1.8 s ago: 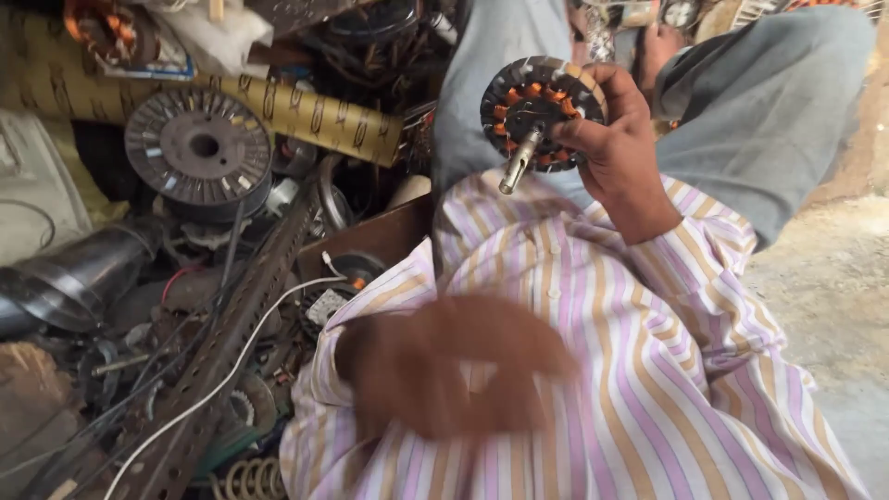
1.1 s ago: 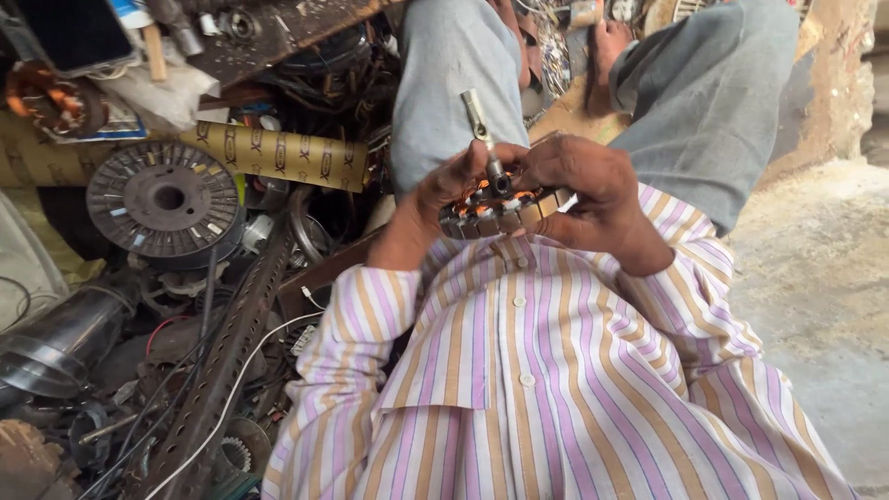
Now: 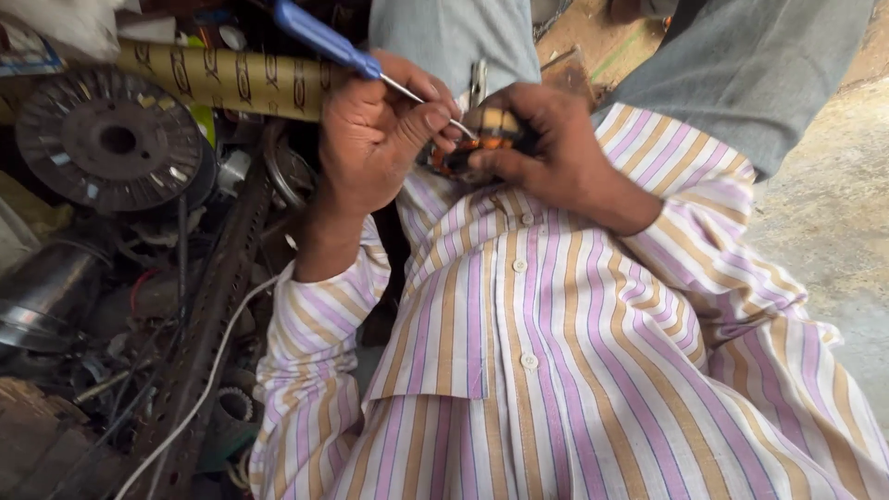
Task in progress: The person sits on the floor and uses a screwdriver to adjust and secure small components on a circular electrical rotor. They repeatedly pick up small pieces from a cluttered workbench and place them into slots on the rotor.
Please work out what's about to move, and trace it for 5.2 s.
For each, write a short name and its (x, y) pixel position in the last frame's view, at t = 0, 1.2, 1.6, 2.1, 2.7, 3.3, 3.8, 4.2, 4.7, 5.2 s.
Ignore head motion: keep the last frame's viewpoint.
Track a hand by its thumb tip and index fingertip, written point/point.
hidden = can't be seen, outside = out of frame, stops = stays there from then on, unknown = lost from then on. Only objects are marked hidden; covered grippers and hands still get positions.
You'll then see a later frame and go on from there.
round rotor with copper windings and shaft: (479, 142) (470, 154) (473, 157) (471, 158) (475, 149) (470, 149) (481, 156) stops
blue-handled screwdriver: (364, 65) (353, 125) (399, 131) (442, 218) (472, 191) stops
small white insulation piece: hidden hidden hidden hidden hidden (441, 169) (461, 185) (468, 180) (470, 186) (467, 166)
left hand: (446, 101)/(437, 89) (415, 120)/(407, 120) (443, 139)/(431, 145) (463, 184)/(460, 179) (395, 496)/(450, 492) (430, 178)/(429, 174) (453, 189)/(450, 185) (461, 186)/(459, 180) (451, 192)/(456, 187) (459, 174)/(460, 167)
right hand: (475, 166)/(484, 124) (480, 162)/(474, 132) (474, 166)/(473, 139) (481, 168)/(477, 140) (495, 159)/(491, 127) (487, 167)/(464, 124) (501, 174)/(479, 137) (490, 182)/(467, 143) (480, 181)/(461, 144) (486, 180)/(477, 139)

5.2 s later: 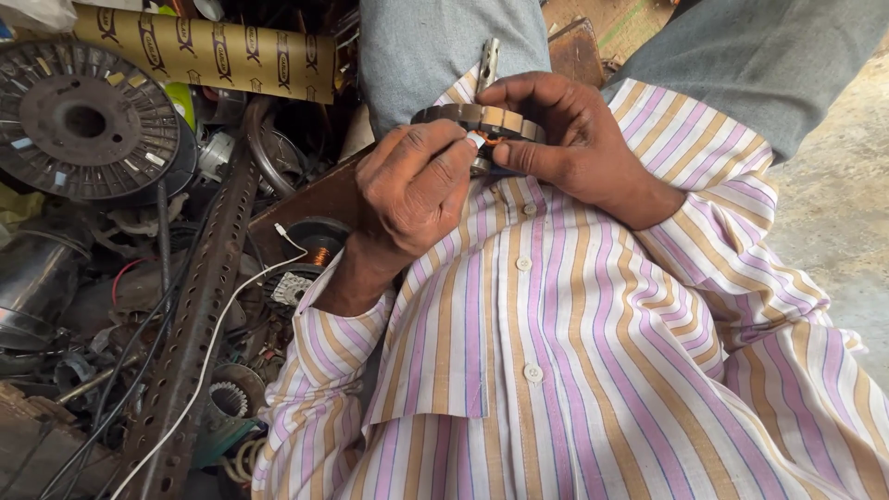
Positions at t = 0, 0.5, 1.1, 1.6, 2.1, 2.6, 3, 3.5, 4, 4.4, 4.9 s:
round rotor with copper windings and shaft: (482, 131) (480, 134) (477, 130) (484, 132) (481, 124) (480, 123) (477, 112) (481, 127) (494, 129) (472, 130) (471, 133)
blue-handled screwdriver: (484, 168) (484, 168) (484, 168) (484, 168) (484, 168) (484, 168) (484, 168) (383, 121) (471, 89) (362, 151) (383, 133)
small white insulation piece: (475, 139) (477, 145) (483, 140) (488, 137) (490, 123) (485, 113) (475, 89) hidden hidden hidden hidden
left hand: (465, 148)/(468, 140) (459, 151)/(470, 147) (488, 148)/(481, 150) (488, 142)/(466, 99) (475, 122)/(457, 86) (437, 155)/(457, 133) (440, 164)/(438, 158) (435, 119)/(415, 100) (483, 104)/(470, 97) (412, 122)/(397, 115) (425, 113)/(409, 116)
right hand: (496, 156)/(485, 108) (491, 156)/(492, 126) (494, 157)/(493, 123) (500, 151)/(501, 117) (500, 140)/(496, 96) (497, 147)/(488, 94) (497, 124)/(507, 72) (499, 138)/(482, 100) (492, 138)/(477, 105) (483, 139)/(468, 106) (478, 141)/(465, 109)

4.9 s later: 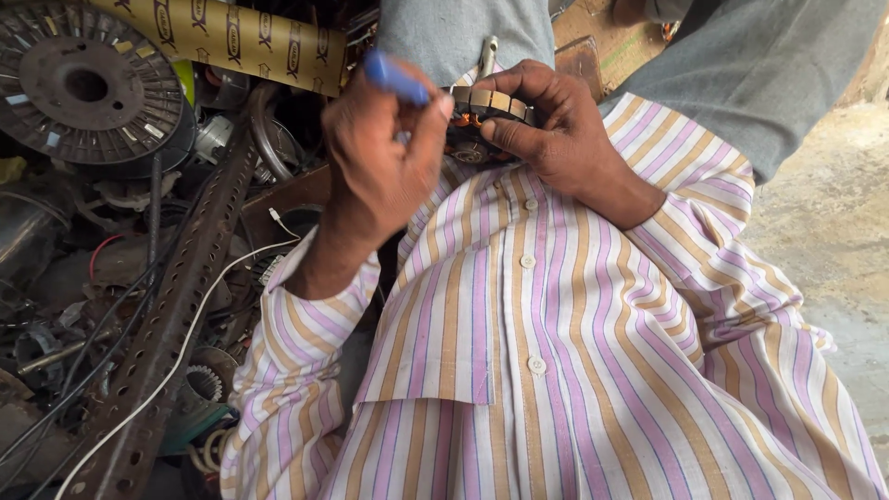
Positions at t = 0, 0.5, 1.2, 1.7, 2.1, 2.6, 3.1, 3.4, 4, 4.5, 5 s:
round rotor with copper windings and shaft: (482, 122) (487, 120) (482, 108) (483, 100) (485, 101) (496, 111) (496, 111) (496, 111) (496, 111) (496, 111) (485, 97)
blue-handled screwdriver: (414, 92) (448, 126) (512, 230) (512, 230) (512, 230) (512, 230) (512, 230) hidden hidden hidden hidden
small white insulation piece: hidden hidden hidden hidden hidden (563, 9) outside (554, 4) outside outside (511, 12)
left hand: (441, 96)/(426, 96) (460, 114)/(452, 113) (493, 170)/(492, 173) outside unknown
right hand: (485, 133)/(476, 101) (490, 132)/(481, 101) (502, 109)/(488, 81) (501, 96)/(486, 65) (505, 98)/(488, 68) (549, 36)/outside outside (561, 7)/outside outside (508, 64)/outside (495, 104)/(491, 79)

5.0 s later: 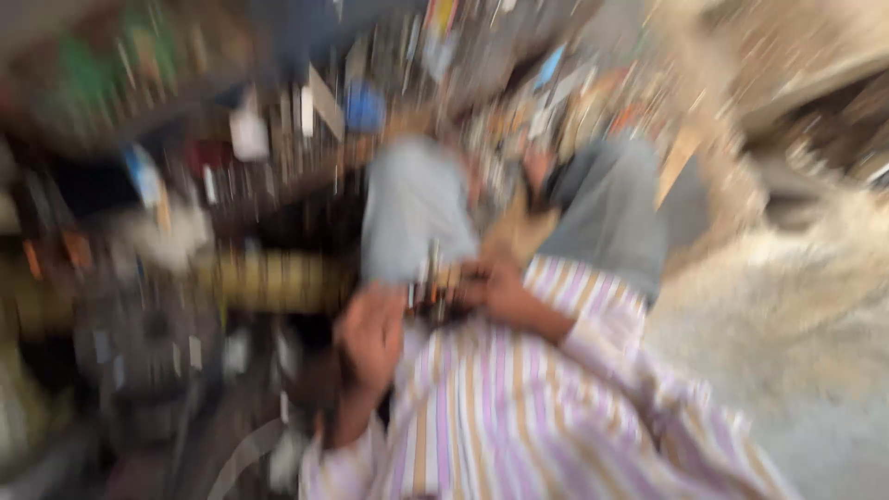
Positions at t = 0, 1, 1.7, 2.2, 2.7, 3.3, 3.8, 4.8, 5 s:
blue-handled screwdriver: hidden hidden hidden hidden hidden hidden (403, 343) (315, 298) (340, 283)
small white insulation piece: (438, 241) (434, 304) (433, 294) (432, 288) hidden hidden hidden hidden hidden
left hand: (398, 298)/(398, 292) (432, 308)/(431, 305) (442, 313)/(436, 319) (428, 296)/(419, 269) (427, 282)/(419, 269) (407, 299)/(423, 278) (415, 315)/(401, 300) (395, 298)/(391, 292) (417, 289)/(410, 284)
right hand: (448, 295)/(443, 279) (449, 315)/(445, 295) (452, 309)/(448, 294) (441, 296)/(437, 279) (439, 285)/(439, 271) (433, 294)/(424, 272) (430, 276)/(432, 263) (437, 314)/(431, 280) (453, 302)/(440, 284)

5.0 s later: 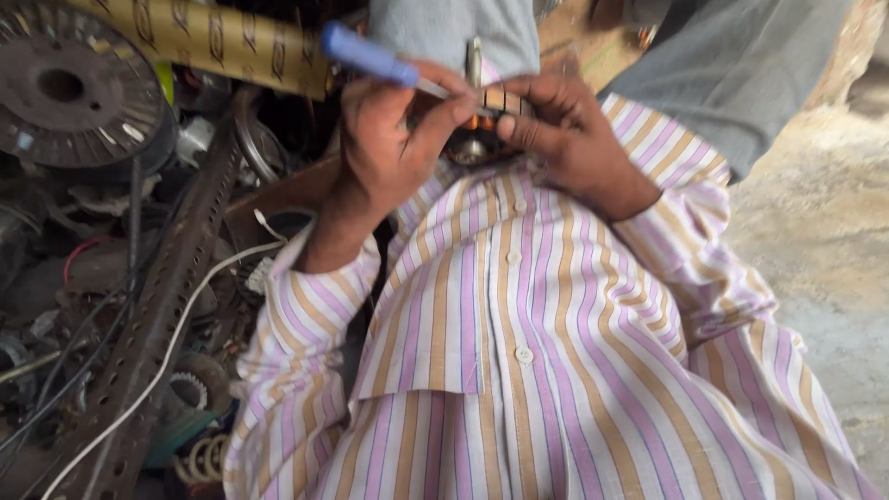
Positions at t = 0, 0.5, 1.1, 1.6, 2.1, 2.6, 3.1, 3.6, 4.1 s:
round rotor with copper windings and shaft: (476, 122) (480, 109) (435, 88) (323, 116) (301, 143) (309, 132) (387, 92) (462, 90) (460, 78)
blue-handled screwdriver: (406, 76) (495, 153) (308, 67) (184, 151) (193, 204) (200, 196) (240, 122) (333, 86) (337, 74)
left hand: (466, 99)/(457, 89) (488, 121)/(481, 125) (359, 53)/(380, 58) (234, 108)/(243, 105) (228, 159)/(236, 147) (230, 148)/(231, 131) (288, 83)/(308, 73) (393, 56)/(410, 47) (389, 43)/(407, 35)
right hand: (502, 127)/(487, 97) (485, 128)/(474, 104) (489, 49)/(487, 34) (535, 242)/(523, 231) (551, 279)/(541, 261) (524, 213)/(494, 216) (472, 99)/(482, 4) (493, 85)/(491, 33) outside

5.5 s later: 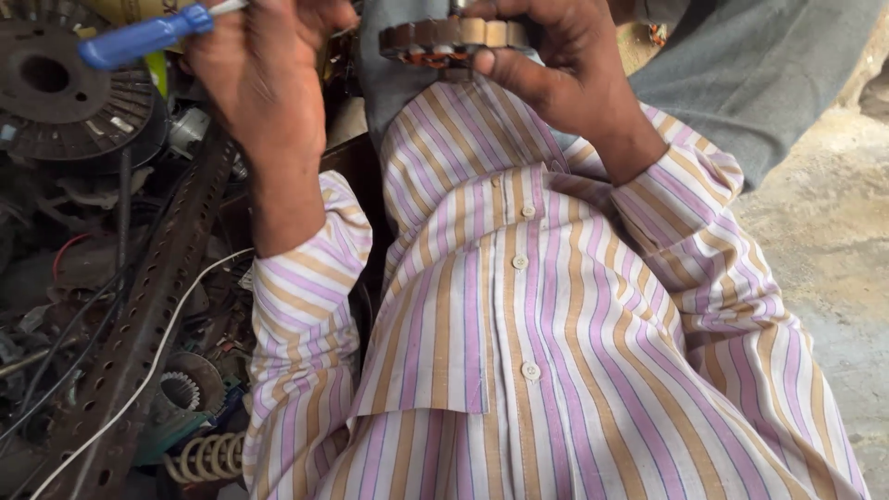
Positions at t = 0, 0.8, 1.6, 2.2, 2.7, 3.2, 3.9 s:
round rotor with copper windings and shaft: (458, 40) (466, 16) (482, 42) (476, 64) (481, 61) (458, 47) (457, 46)
blue-handled screwdriver: (197, 18) (359, 25) (454, 12) hidden hidden (370, 24) hidden
left hand: (293, 8)/(302, 2) (459, 29)/(439, 14) (479, 21)/(467, 16) (469, 43)/(452, 51) (469, 37)/(464, 42) (422, 22)/(419, 19) outside/(408, 24)
right hand: (478, 61)/(477, 25) (462, 49)/outside (490, 51)/(485, 19) (477, 50)/(472, 32) (474, 49)/(472, 32) (480, 42)/(485, 30) (474, 45)/(482, 39)

